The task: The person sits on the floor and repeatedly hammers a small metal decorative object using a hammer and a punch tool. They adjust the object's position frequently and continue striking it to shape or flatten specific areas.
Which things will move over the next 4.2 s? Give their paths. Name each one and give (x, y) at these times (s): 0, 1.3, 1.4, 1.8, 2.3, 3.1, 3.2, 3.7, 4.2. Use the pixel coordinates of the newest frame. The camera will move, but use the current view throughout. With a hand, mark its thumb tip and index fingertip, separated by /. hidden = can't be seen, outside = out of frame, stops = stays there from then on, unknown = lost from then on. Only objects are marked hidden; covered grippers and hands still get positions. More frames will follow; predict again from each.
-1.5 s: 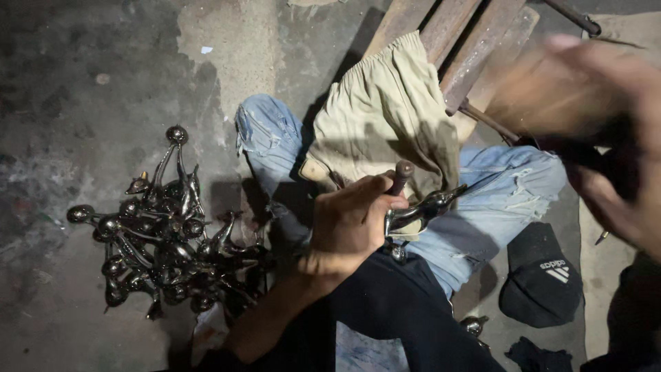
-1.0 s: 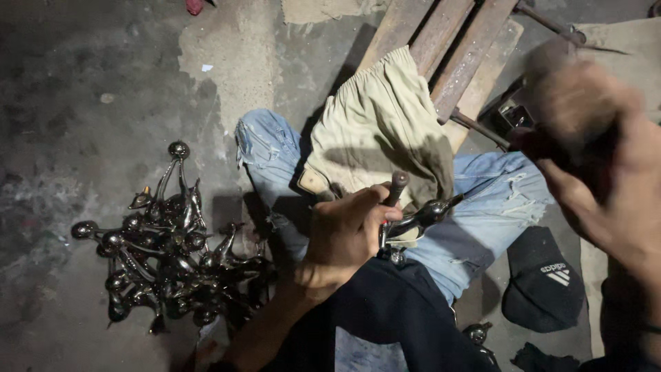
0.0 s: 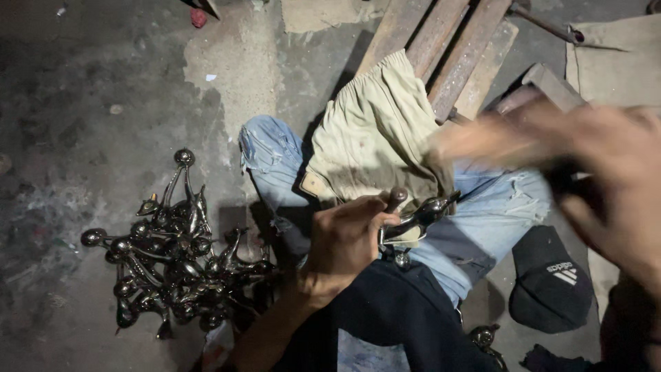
wooden mallet block: (511, 145) (520, 156) (520, 154) (511, 154) (481, 143) (569, 66) (616, 59) (513, 105) (511, 67)
metal punch with red-taped tip: (393, 205) (381, 177) (384, 176) (393, 176) (393, 174) (390, 170) stops
left hand: (386, 211)/(392, 206) (381, 187)/(387, 183) (385, 189)/(388, 185) (382, 182)/(392, 179) (380, 183)/(392, 185) (385, 183)/(386, 172) (383, 183)/(385, 174) (383, 185)/(384, 180) (387, 186)/(384, 180)
right hand: (546, 189)/(526, 123) (520, 188)/(528, 127) (521, 184)/(533, 128) (539, 199)/(529, 125) (546, 173)/(510, 124) (551, 129)/(552, 75) (556, 133)/(546, 99) (540, 154)/(503, 86) (526, 134)/(508, 63)

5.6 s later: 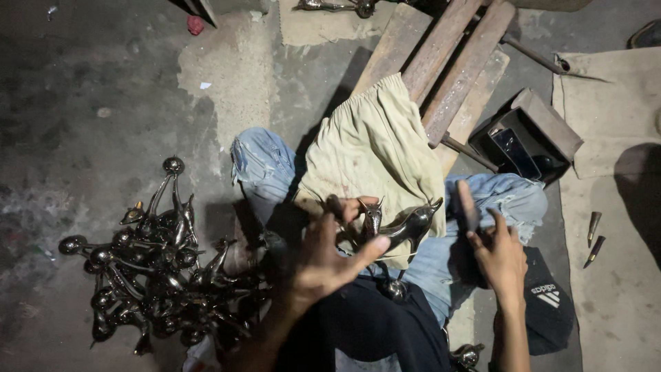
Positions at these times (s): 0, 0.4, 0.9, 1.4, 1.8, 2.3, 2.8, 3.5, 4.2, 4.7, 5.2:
wooden mallet block: (470, 222) (427, 274) (427, 274) (427, 274) (427, 274) (427, 274) (427, 274) (427, 274) (527, 227) (592, 174) (549, 169)
metal punch with red-taped tip: (339, 214) (332, 214) (331, 218) (336, 219) (357, 234) (349, 238) (388, 231) (403, 176) (486, 177) (491, 173) (490, 179)
shiny dark metal deer figurine: (401, 227) (396, 239) (392, 247) (390, 245) (404, 251) (401, 259) (411, 256) (419, 246) stops
left hand: (367, 230)/(379, 230) (365, 225)/(355, 216) (359, 226)/(349, 226) (364, 239)/(347, 228) (389, 264)/(386, 232) (389, 270)/(380, 236) (408, 254)/(401, 225) (428, 193)/(412, 182) (478, 196)/(492, 165) (479, 189)/(492, 160) (478, 196)/(493, 168)
right hand: (470, 234)/(492, 208) (475, 226)/(503, 196) (417, 269)/(425, 254) (376, 296)/(394, 280) (384, 303)/(394, 286) (393, 307)/(403, 287) (397, 312)/(410, 293) (447, 277)/(459, 266) (530, 256)/(521, 264) (555, 208)/(582, 174) (550, 209)/(556, 171)

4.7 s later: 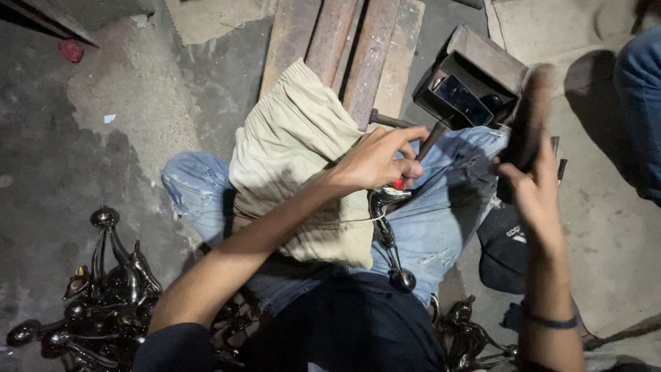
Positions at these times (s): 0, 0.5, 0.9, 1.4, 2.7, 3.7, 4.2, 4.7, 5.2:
wooden mallet block: (529, 124) (483, 130) (479, 133) (493, 130) (455, 171) (408, 260) (411, 256) (488, 164) (461, 155)
metal punch with red-taped tip: (426, 148) (426, 155) (422, 155) (425, 158) (390, 166) (348, 191) (386, 171) (419, 165) (423, 166)
left hand: (416, 170)/(425, 132) (417, 178)/(427, 141) (414, 179)/(423, 142) (414, 184)/(423, 148) (392, 194)/(395, 159) (356, 213)/(354, 194) (394, 193)/(392, 167) (411, 188)/(423, 160) (411, 184)/(427, 152)
right hand: (501, 165)/(521, 121) (497, 167)/(493, 128) (494, 170)/(492, 129) (494, 174)/(502, 135) (444, 211)/(450, 173) (386, 272)/(403, 253) (391, 273)/(411, 251) (460, 184)/(476, 165) (452, 187)/(465, 155)

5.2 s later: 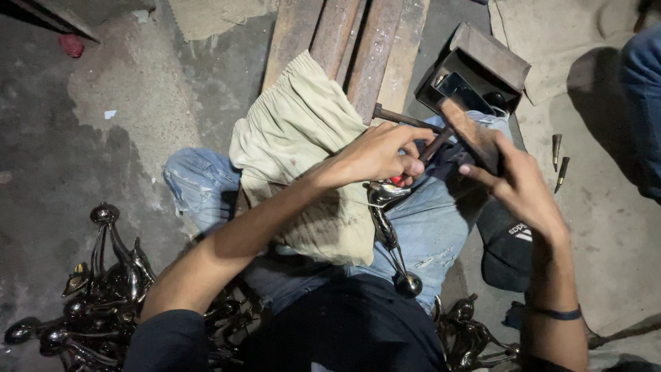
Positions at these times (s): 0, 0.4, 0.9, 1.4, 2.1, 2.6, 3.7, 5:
wooden mallet block: (471, 136) (471, 141) (484, 134) (475, 139) (490, 123) (465, 131) (458, 128) (535, 115)
metal punch with red-taped tip: (431, 150) (429, 152) (427, 151) (424, 152) (419, 147) (413, 145) (400, 145) (406, 152)
left hand: (419, 169)/(435, 137) (416, 170)/(434, 143) (415, 170)/(429, 142) (413, 169)/(429, 142) (412, 166)/(421, 135) (407, 162)/(414, 135) (395, 164)/(400, 131) (389, 166)/(407, 155)
right hand: (460, 172)/(473, 140) (463, 179)/(471, 139) (471, 174)/(485, 125) (467, 178)/(476, 120) (476, 165)/(493, 111) (468, 172)/(465, 125) (485, 169)/(460, 116) (492, 149)/(562, 100)

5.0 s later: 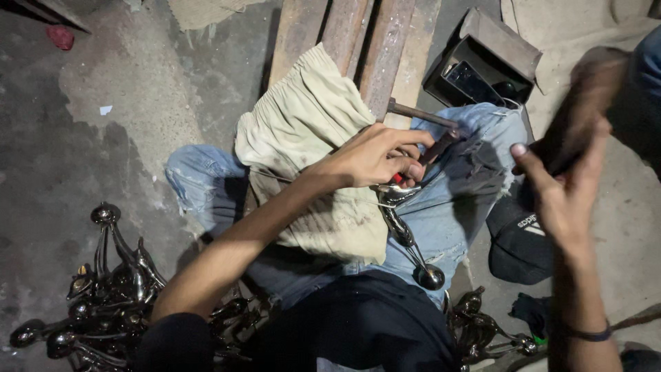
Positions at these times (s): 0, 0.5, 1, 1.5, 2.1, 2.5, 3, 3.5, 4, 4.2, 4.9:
wooden mallet block: (576, 114) (499, 160) (556, 168) (497, 180) (421, 249) (498, 230) (482, 227) (407, 249) (434, 232) (382, 179) (395, 173)
metal punch with red-taped tip: (434, 152) (437, 157) (435, 166) (406, 160) (294, 238) (304, 274) (312, 286) (269, 280) (352, 255) (360, 245) (362, 296)
shiny dark metal deer figurine: (397, 225) (397, 225) (397, 225) (397, 225) (399, 226) (448, 258) (416, 258) (361, 289) (361, 291) (367, 292) (392, 241)
left hand: (416, 167)/(433, 155) (417, 171)/(432, 157) (407, 174)/(431, 162) (399, 169)/(415, 165) (316, 247)/(306, 233) (323, 281)/(317, 271) (330, 295)/(328, 283) (291, 311)/(285, 264) (378, 275)/(375, 251) (387, 269)/(384, 244) (398, 313)/(376, 311)
right hand: (527, 149)/(607, 97) (502, 190)/(513, 137) (533, 183)/(535, 150) (500, 207)/(516, 163) (407, 266)/(431, 249) (475, 274)/(488, 249) (443, 270)/(452, 240) (378, 274)/(385, 265) (394, 251)/(409, 227) (381, 218)/(391, 205) (375, 203)/(402, 186)

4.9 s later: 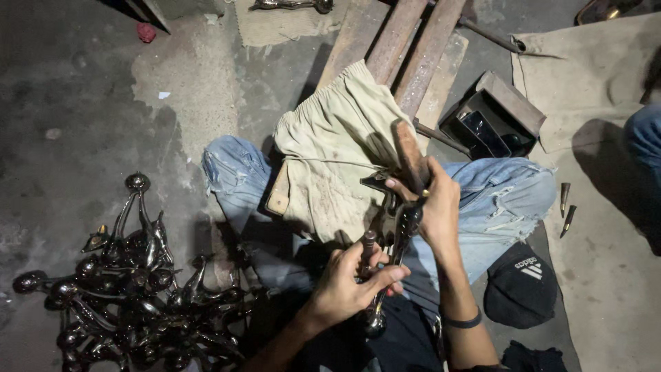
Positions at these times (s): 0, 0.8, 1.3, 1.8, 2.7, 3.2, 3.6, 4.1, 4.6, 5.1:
wooden mallet block: (411, 157) (388, 138) (435, 138) (486, 148) (518, 89) (463, 126) (514, 142) (535, 159) (494, 112) (448, 114)
metal punch with red-taped tip: (368, 255) (368, 261) (354, 234) (388, 133) (407, 132) (419, 145) (423, 159) (394, 135) (396, 138) (399, 141)
left hand: (399, 272)/(378, 272) (402, 273)/(376, 282) (385, 250)/(361, 250) (387, 145)/(392, 127) (401, 140)/(408, 122) (396, 151)/(417, 139) (401, 159)/(421, 152) (398, 146)/(404, 127) (392, 146)/(397, 132) (398, 152)/(398, 133)
right hand: (390, 181)/(415, 171) (384, 171)/(398, 144) (402, 156)/(422, 130) (456, 151)/(472, 146) (479, 110)/(506, 84) (472, 152)/(460, 104) (495, 168)/(498, 150) (499, 167)/(526, 146) (479, 131)/(495, 110) (473, 122)/(460, 78)

